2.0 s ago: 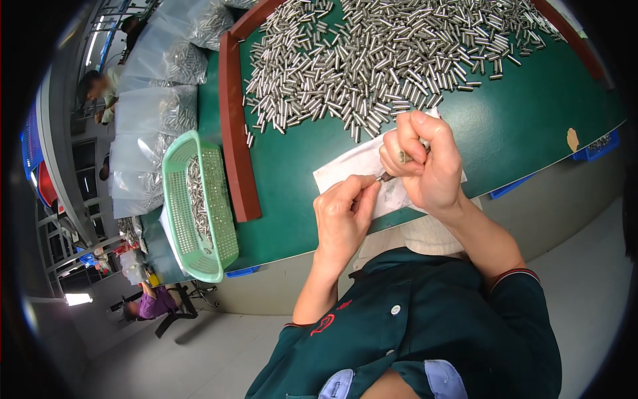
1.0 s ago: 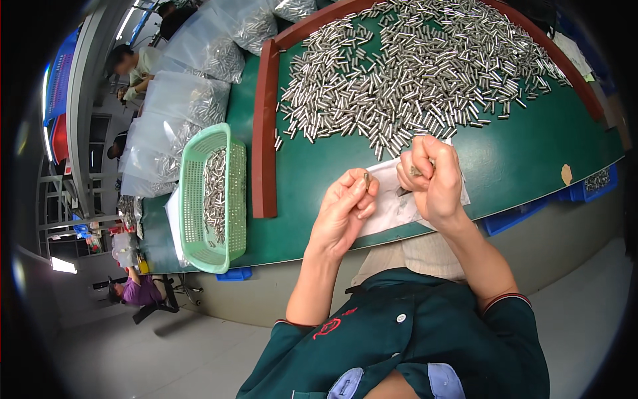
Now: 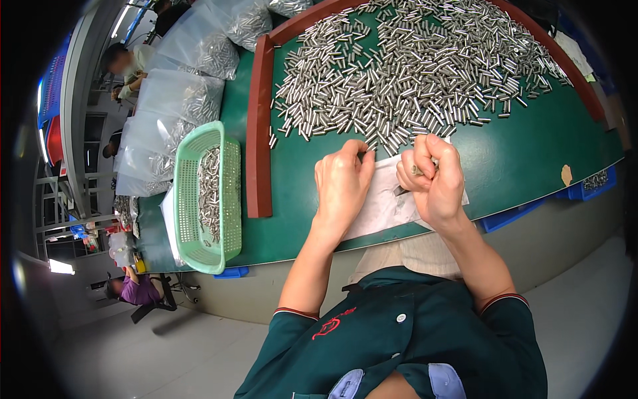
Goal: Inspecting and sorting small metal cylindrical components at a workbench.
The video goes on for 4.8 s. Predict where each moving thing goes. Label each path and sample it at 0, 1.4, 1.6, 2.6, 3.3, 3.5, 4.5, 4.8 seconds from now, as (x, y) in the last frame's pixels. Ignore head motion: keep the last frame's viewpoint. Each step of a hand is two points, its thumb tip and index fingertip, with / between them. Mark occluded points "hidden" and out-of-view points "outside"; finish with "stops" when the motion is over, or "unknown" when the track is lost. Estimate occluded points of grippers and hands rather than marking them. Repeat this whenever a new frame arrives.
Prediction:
small metal cylinder: (370, 148) (388, 193) (389, 192) (362, 178) hidden hidden hidden hidden
small metal cylinder: hidden hidden hidden hidden (375, 147) (367, 150) (388, 191) (388, 190)
left hand: (369, 156)/(362, 156) (379, 201)/(374, 199) (378, 201)/(375, 199) (355, 179)/(365, 167) (378, 153)/(371, 149) (374, 155)/(368, 153) (381, 195)/(377, 193) (381, 195)/(378, 193)
right hand: (425, 138)/(431, 175) (442, 138)/(441, 174) (439, 139)/(440, 176) (426, 137)/(432, 174) (427, 138)/(432, 173) (427, 139)/(432, 173) (436, 139)/(436, 176) (434, 138)/(435, 177)

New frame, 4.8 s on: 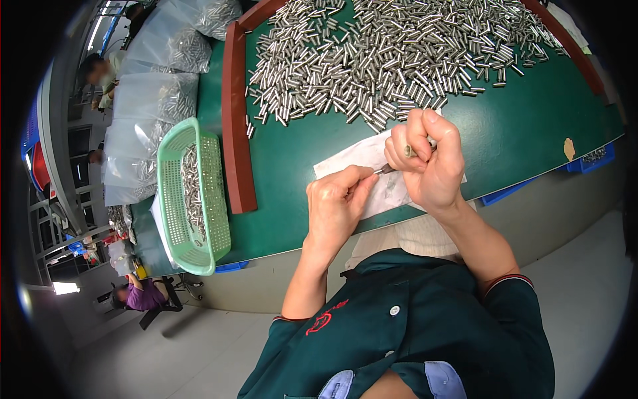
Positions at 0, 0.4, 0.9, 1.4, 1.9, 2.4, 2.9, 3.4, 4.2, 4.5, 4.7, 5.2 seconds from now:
small metal deburring tool: (408, 157) (390, 171) (399, 157) (404, 153) (405, 155) (405, 155) (405, 157) (405, 153) (405, 153) (417, 151) (413, 150) hidden
small metal cylinder: (377, 172) (377, 171) (346, 167) (346, 158) hidden hidden hidden hidden hidden hidden hidden hidden
bunch of small metal cylinders: hidden hidden hidden hidden hidden hidden hidden (339, 133) (371, 177) (374, 177) stops
left hand: (369, 177)/(366, 175) (368, 177)/(364, 177) (342, 171)/(343, 174) (333, 155)/(349, 146) (153, 189)/(155, 179) (347, 126)/(341, 116) (344, 123)/(343, 114) (341, 138)/(341, 132) (369, 185)/(369, 174) stops
right hand: (423, 112)/(428, 155) (401, 135)/(406, 170) (411, 117)/(417, 155) (416, 112)/(422, 152) (416, 116)/(424, 155) (416, 116)/(425, 154) (417, 113)/(423, 156) (418, 115)/(426, 154) (418, 112)/(423, 153) (436, 111)/(435, 153) (436, 109)/(432, 151) unknown

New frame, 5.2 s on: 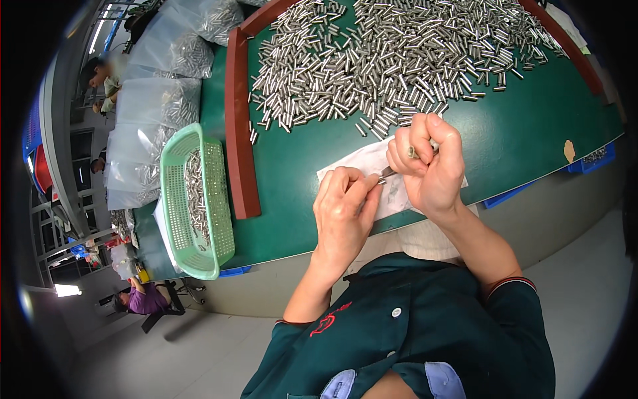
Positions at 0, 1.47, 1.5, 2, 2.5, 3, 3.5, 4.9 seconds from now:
bunch of small metal cylinders: (381, 181) (365, 160) (361, 160) (374, 170) (371, 169) (362, 168) (354, 164) (347, 161)
left hand: (372, 191)/(371, 180) (362, 163)/(367, 162) (359, 163)/(365, 162) (371, 175)/(376, 168) (370, 175)/(377, 168) (357, 169)/(371, 164) (341, 159)/(368, 157) (347, 163)/(350, 159)

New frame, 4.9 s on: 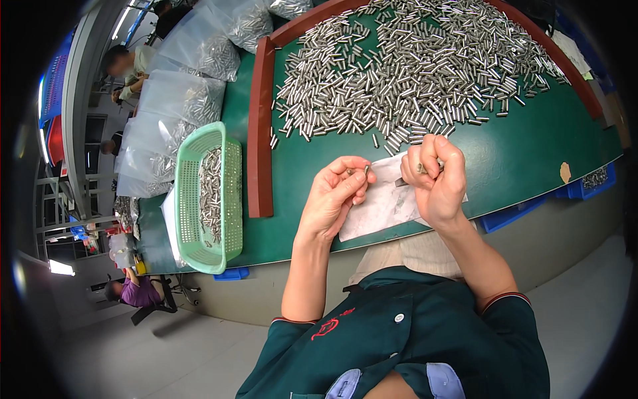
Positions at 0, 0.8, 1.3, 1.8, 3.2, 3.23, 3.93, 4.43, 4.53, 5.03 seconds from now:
small metal deburring tool: (419, 173) (420, 172) (420, 172) (424, 173) (400, 181) (398, 181) (422, 171) stops
small metal cylinder: hidden hidden (357, 164) (387, 188) (388, 188) (388, 188) (339, 178) hidden hidden hidden
small metal cylinder: hidden hidden hidden hidden hidden hidden hidden hidden (363, 139) (360, 153)
left hand: (360, 173)/(363, 170) (328, 149)/(326, 156) (350, 167)/(347, 166) (378, 193)/(375, 191) (380, 193)/(375, 193) (380, 192)/(375, 193) (340, 157)/(349, 169) (354, 139)/(347, 140) (355, 146)/(349, 149) (354, 153)/(351, 150)
right hand: (432, 142)/(435, 174) (435, 139)/(436, 174) (434, 139)/(435, 174) (450, 139)/(442, 175) (415, 146)/(417, 182) (412, 146)/(415, 182) (437, 136)/(436, 170) (433, 137)/(435, 173) (432, 138)/(433, 172) (427, 143)/(432, 173)

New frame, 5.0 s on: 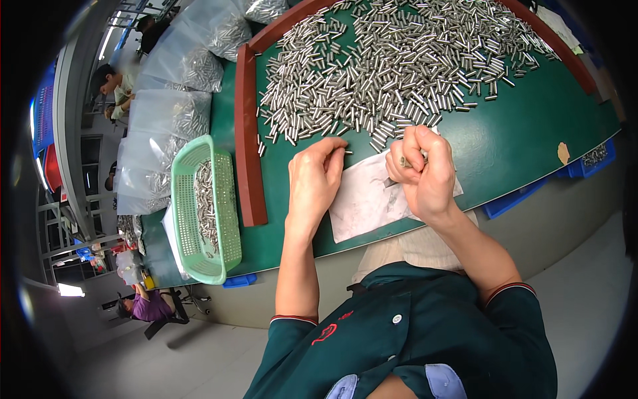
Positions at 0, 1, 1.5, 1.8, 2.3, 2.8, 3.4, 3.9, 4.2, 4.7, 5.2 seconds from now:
small metal cylinder: (347, 152) (381, 185) (381, 185) (382, 183) (346, 175) (341, 172) hidden hidden hidden hidden hidden
small metal cylinder: hidden hidden hidden hidden hidden hidden hidden (369, 186) (364, 186) (364, 188) (344, 179)
left hand: (340, 152)/(338, 149) (372, 190)/(367, 188) (372, 190)/(367, 188) (373, 189)/(368, 188) (342, 179)/(348, 175) (329, 165)/(342, 163) (347, 134)/(339, 138) (368, 200)/(362, 188) (368, 193)/(354, 189) (358, 192)/(354, 190) (336, 181)/(341, 181)
right hand: (412, 135)/(421, 167) (424, 127)/(426, 166) unknown

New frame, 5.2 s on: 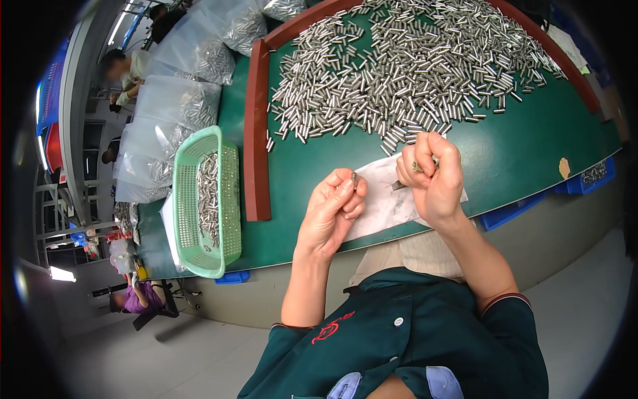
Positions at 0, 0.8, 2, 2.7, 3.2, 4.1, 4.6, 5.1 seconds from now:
left hand: (346, 181)/(351, 181) (350, 131)/(343, 129) (377, 190)/(374, 187) (333, 134)/(330, 138) (346, 160)/(344, 158) (366, 188)/(361, 190) (363, 182)/(359, 181) (365, 181)/(362, 177)

